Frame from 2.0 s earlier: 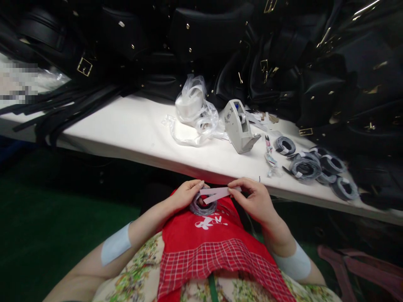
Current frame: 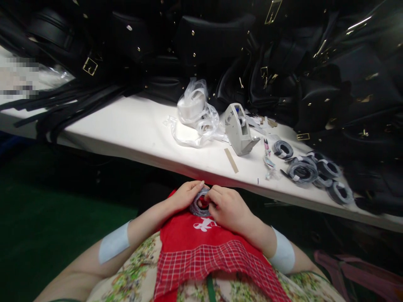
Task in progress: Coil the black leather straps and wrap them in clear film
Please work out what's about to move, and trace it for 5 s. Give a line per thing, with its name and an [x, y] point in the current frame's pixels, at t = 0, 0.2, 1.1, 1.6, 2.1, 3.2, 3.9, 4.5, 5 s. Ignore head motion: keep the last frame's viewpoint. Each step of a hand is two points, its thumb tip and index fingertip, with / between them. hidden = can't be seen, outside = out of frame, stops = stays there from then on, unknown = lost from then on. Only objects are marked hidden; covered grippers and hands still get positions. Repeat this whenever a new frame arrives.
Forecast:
coiled black strap in clear film: [202, 202] [203, 204] [207, 205] [207, 204] [207, 206] [210, 186] [218, 198] [220, 199] [219, 195]
white and brown paper band: hidden hidden [209, 192] [207, 191] [209, 197] [207, 182] [213, 196] stops
grey tape dispenser: [239, 130] [239, 130] [239, 130] [239, 130] [239, 130] [239, 130] [240, 130] [246, 136] [246, 136]
left hand: [207, 183]/[209, 193] [205, 187]/[207, 196] [210, 192]/[210, 200] [209, 191]/[208, 196] [211, 197]/[210, 190] [209, 185]/[208, 184] [215, 197]/[214, 197] [216, 198]/[216, 198] [218, 194]/[216, 194]
right hand: [212, 201]/[207, 203] [207, 196]/[203, 195] [206, 189]/[207, 191] [210, 186]/[210, 191] [211, 195]/[212, 194] [251, 158]/[248, 150] [251, 143]/[251, 138] [254, 138]/[251, 144] [253, 152]/[251, 157]

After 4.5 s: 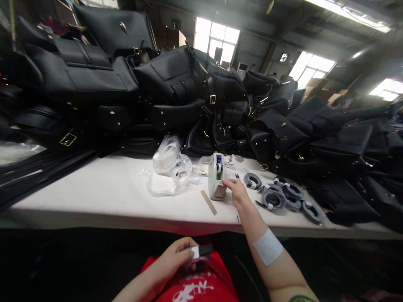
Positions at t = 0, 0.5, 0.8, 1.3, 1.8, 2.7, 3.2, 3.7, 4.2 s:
coiled black strap in clear film: [200, 255] [198, 249] [197, 231] [198, 232] [198, 232] [203, 228] [205, 226] [204, 224] [242, 218]
white and brown paper band: [195, 253] [194, 249] [196, 233] [200, 233] [200, 234] [197, 237] [197, 235] [194, 230] [238, 219]
left hand: [196, 256]/[197, 255] [197, 249]/[197, 250] [199, 236]/[200, 234] [200, 239]/[203, 233] [198, 238]/[202, 230] [200, 240]/[200, 233] [201, 240]/[201, 232] [197, 228]/[196, 224] [192, 220]/[200, 226]
right hand: [222, 179]/[222, 183] [224, 192]/[224, 196] [220, 204]/[223, 207] [201, 237]/[204, 244] [201, 237]/[205, 247] [195, 242]/[194, 248] [195, 238]/[195, 242] [195, 233]/[198, 240] [240, 213]/[238, 206]

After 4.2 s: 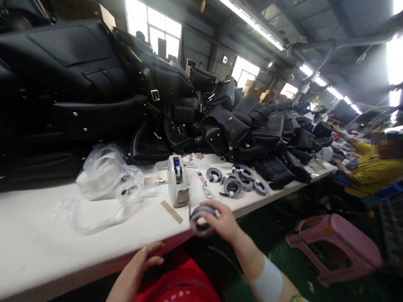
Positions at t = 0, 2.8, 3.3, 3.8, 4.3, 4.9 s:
coiled black strap in clear film: [203, 221] hidden [238, 171] stops
long black leather strap: hidden [112, 226] [134, 223] [160, 206] [138, 229] [112, 284]
clear plastic film sleeve: [93, 229] [93, 229] [106, 229] [122, 238] [124, 265] [112, 275]
left hand: [149, 247]/[162, 246] outside [96, 243]/[102, 228] [127, 292]/[127, 301] [110, 264]/[127, 256] [116, 254]/[120, 260]
right hand: [203, 215]/[200, 207] [110, 232]/[110, 239] [128, 234]/[125, 235] [148, 218]/[151, 209] [111, 259]/[114, 258] outside

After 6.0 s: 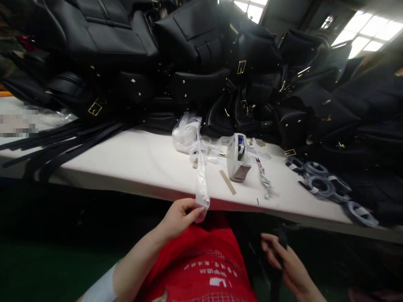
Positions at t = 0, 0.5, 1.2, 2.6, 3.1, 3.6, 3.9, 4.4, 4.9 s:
long black leather strap: [280, 247] [229, 199] [233, 203] [229, 214] [250, 224] [267, 220] [263, 219] [261, 224] [244, 214]
clear plastic film sleeve: [201, 186] [210, 184] [207, 179] [204, 209] [212, 225] [209, 229] [209, 229] [210, 239] [211, 234]
left hand: [206, 208]/[205, 217] [202, 223]/[206, 220] [204, 191]/[207, 199] [210, 208]/[202, 214] [214, 230]/[212, 231] [212, 236]/[206, 239] [213, 236]/[206, 239] [215, 243]/[213, 248] [219, 221]/[213, 235]
right hand: [270, 237]/[261, 235] [208, 200]/[203, 205] [216, 207]/[208, 197] [202, 223]/[199, 222] [294, 192]/[267, 191] [349, 194]/[318, 193] [341, 193]/[309, 194] [323, 188]/[299, 192] [277, 183]/[248, 184]

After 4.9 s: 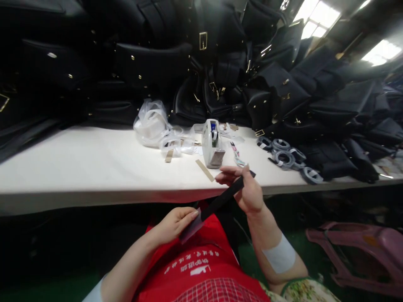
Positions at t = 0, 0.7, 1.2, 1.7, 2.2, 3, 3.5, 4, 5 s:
long black leather strap: [222, 200] [217, 199] [222, 200] [225, 201] [228, 202] [227, 211] [235, 201] [247, 197] [309, 88]
clear plastic film sleeve: [191, 227] [192, 213] [194, 210] [195, 209] [197, 209] [208, 219] [218, 211] [217, 203] [277, 114]
left hand: [199, 213]/[195, 226] [198, 205]/[193, 218] [200, 203]/[193, 216] unknown
right hand: [248, 164]/[222, 170] [223, 186]/[209, 188] [240, 184]/[226, 178] [230, 190]/[218, 183] [246, 188]/[230, 184] [235, 190]/[216, 186] [244, 187]/[222, 189] [265, 177]/[248, 176] outside/[344, 10]

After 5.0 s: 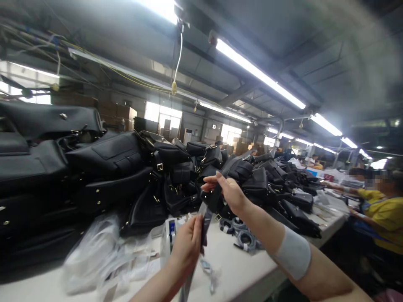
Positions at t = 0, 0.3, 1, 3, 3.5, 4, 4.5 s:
long black leather strap: [209, 210] [208, 187] [206, 200] outside outside outside outside
clear plastic film sleeve: [203, 223] [195, 210] [195, 226] outside outside outside outside
left hand: [202, 219]/[203, 237] [197, 206]/[198, 223] [196, 210]/[197, 227] outside outside outside outside
right hand: [220, 168]/[208, 179] [206, 172]/[194, 177] [219, 152]/[202, 160] [269, 253]/[267, 260] outside outside outside

